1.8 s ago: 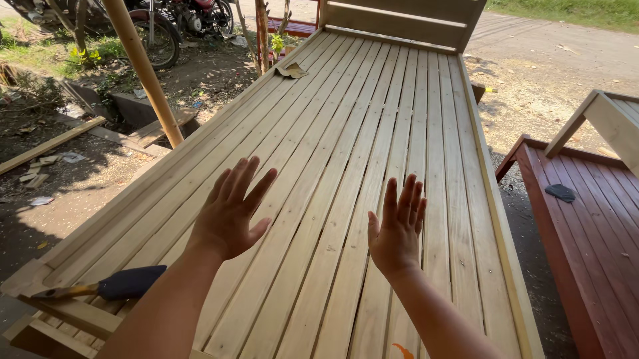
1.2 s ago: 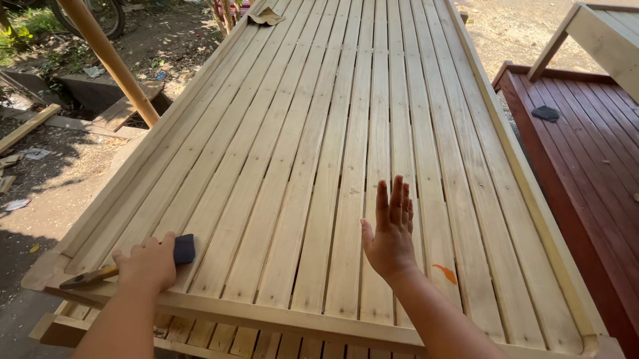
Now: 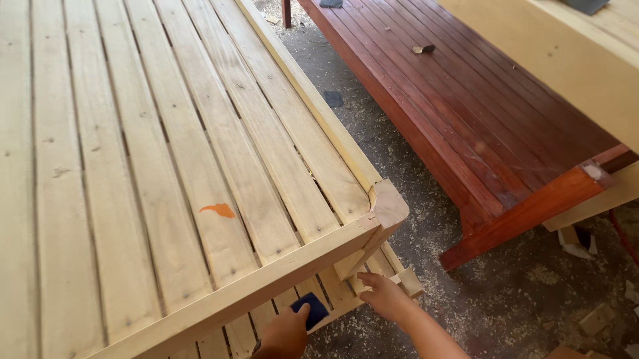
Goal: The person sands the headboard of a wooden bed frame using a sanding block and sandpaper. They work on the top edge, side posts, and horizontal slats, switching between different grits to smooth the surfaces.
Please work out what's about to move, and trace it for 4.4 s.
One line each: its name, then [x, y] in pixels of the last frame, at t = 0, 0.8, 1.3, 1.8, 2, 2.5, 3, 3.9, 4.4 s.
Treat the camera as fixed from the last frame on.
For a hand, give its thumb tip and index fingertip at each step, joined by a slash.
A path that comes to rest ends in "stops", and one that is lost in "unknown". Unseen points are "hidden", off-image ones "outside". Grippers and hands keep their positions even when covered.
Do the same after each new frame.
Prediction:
dark blue scraper tool with yellow handle: [306, 312] [308, 300] [313, 302] [313, 302] hidden hidden hidden hidden hidden
black sandpaper sheet with tan backing: [586, 5] [586, 5] [586, 5] [586, 5] [586, 5] [586, 5] [586, 5] outside outside
left hand: [301, 328]/[308, 306] [321, 296]/[304, 269] [403, 312]/[398, 299] [460, 201]/[467, 168] [480, 165]/[487, 140] [519, 98]/[526, 72] [538, 46]/[534, 24] outside/[486, 13] outside
right hand: [360, 295]/[360, 274] [344, 301]/[349, 269] [414, 244]/[429, 205] [513, 197]/[556, 149] [530, 168]/[574, 126] [538, 96]/[565, 69] [523, 53]/[522, 45] [504, 16]/[500, 8] outside

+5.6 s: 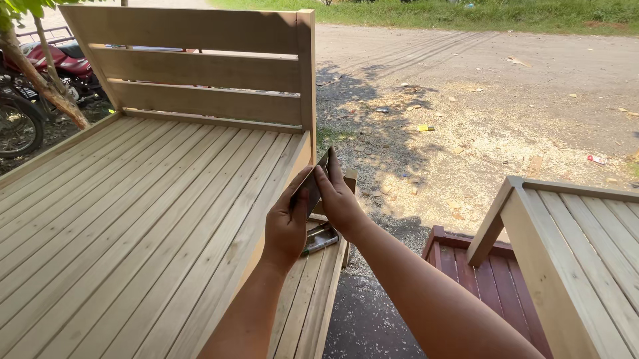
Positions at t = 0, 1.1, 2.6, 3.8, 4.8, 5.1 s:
black sandpaper sheet with tan backing: [315, 183] [301, 13] [309, 16] [299, 17] [302, 12] [293, 15]
left hand: [304, 194]/[307, 173] [296, 35]/[296, 7] [311, 35]/[316, 25] [302, 32]/[309, 23] [303, 17]/[301, 18] [297, 23]/[300, 21]
right hand: [316, 167]/[329, 146] [318, 33]/[308, 35] [295, 55]/[297, 44] [285, 58]/[282, 41] [289, 64]/[302, 45] [288, 66]/[301, 48]

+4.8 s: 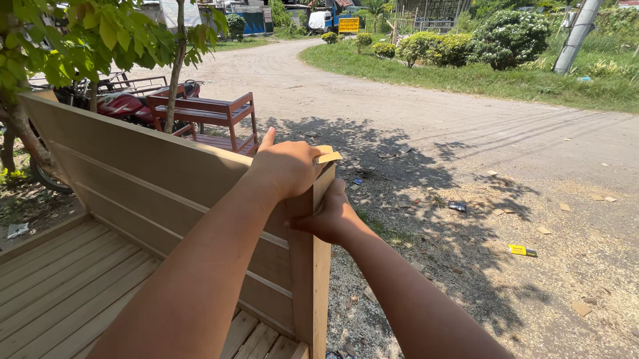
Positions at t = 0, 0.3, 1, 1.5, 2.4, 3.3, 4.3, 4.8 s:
black sandpaper sheet with tan backing: [318, 156] [295, 163] [287, 155] [294, 160] [311, 160] [301, 168] [307, 159] [315, 160]
left hand: [322, 163]/[323, 155] [306, 174]/[318, 162] [298, 155]/[290, 159] [294, 157]/[286, 162] [311, 169]/[322, 155] [318, 182]/[335, 166] [308, 173]/[308, 165] [322, 172]/[326, 165]
right hand: [290, 226]/[328, 186] [290, 227]/[326, 190] [289, 224]/[324, 188] [289, 223]/[324, 188] [289, 226]/[322, 186] [287, 219]/[290, 181] [287, 228]/[321, 189] [284, 225]/[317, 183]

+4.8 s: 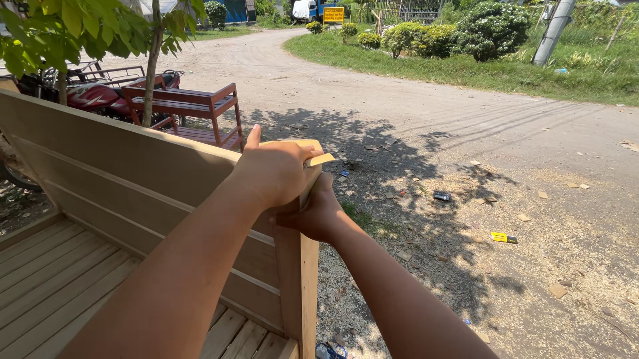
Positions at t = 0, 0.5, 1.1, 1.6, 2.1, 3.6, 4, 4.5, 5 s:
black sandpaper sheet with tan backing: [306, 153] [290, 154] [300, 147] [300, 151] [263, 191] [288, 245] [247, 199] [202, 176] [193, 175]
left hand: [313, 166]/[317, 158] [310, 199]/[314, 181] [325, 205]/[316, 188] [324, 208]/[319, 184] [268, 236]/[286, 205] [324, 262]/[316, 234] [291, 213]/[269, 180] [239, 184]/[220, 159] [220, 180]/[201, 157]
right hand: [274, 221]/[308, 177] [352, 184]/[337, 188] [357, 182]/[326, 197] [354, 186]/[322, 200] [329, 189]/[314, 195] [329, 187]/[318, 194] [297, 184]/[332, 160] [307, 192]/[337, 163] [303, 192]/[336, 163]

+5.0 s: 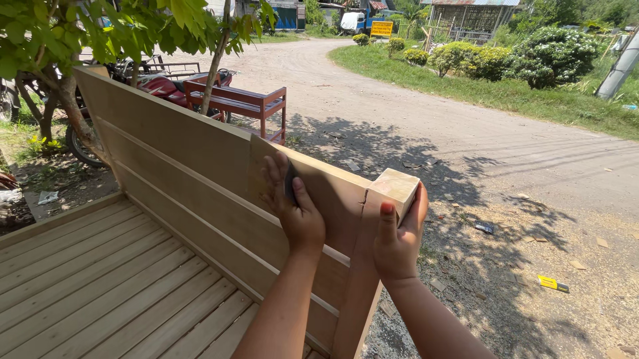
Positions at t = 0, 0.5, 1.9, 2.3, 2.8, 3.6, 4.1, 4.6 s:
black sandpaper sheet with tan backing: [271, 174] [270, 186] [290, 227] [290, 228] [300, 217] [303, 178] [292, 162] [335, 170]
left hand: [296, 182]/[281, 156] [296, 196]/[282, 171] [316, 240]/[304, 217] [318, 238]/[302, 216] [333, 234]/[323, 205] [332, 205]/[331, 177] [320, 185]/[328, 171] [352, 178]/[355, 174]
right hand: [387, 207]/[417, 180] [360, 207]/[413, 179] [362, 204]/[417, 178] [362, 204]/[418, 178] [365, 204]/[418, 179] [405, 209]/[421, 180] [402, 205]/[417, 178] [398, 206]/[414, 178]

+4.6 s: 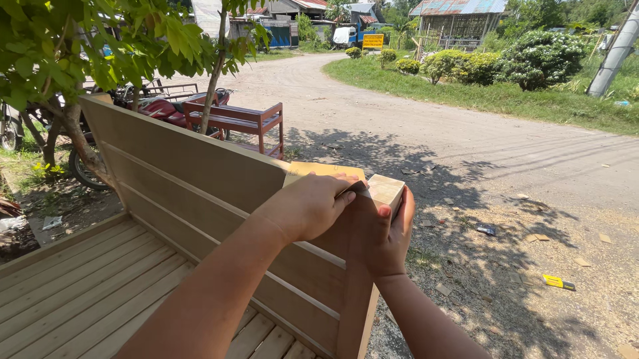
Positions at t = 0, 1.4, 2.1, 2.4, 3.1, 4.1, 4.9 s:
black sandpaper sheet with tan backing: [326, 181] [367, 174] [381, 172] [371, 179] [370, 180] [372, 169] [375, 193]
left hand: [341, 187]/[345, 183] [393, 188]/[395, 181] [404, 186]/[389, 195] [407, 197]/[400, 199] [413, 199]/[404, 203] [392, 215]/[395, 198] [383, 247]/[392, 209]
right hand: [385, 211]/[402, 184] [398, 208]/[401, 184] [405, 204]/[399, 179] [406, 200]/[405, 179] [405, 202]/[407, 179] [443, 231]/[421, 227] [419, 265]/[416, 261]

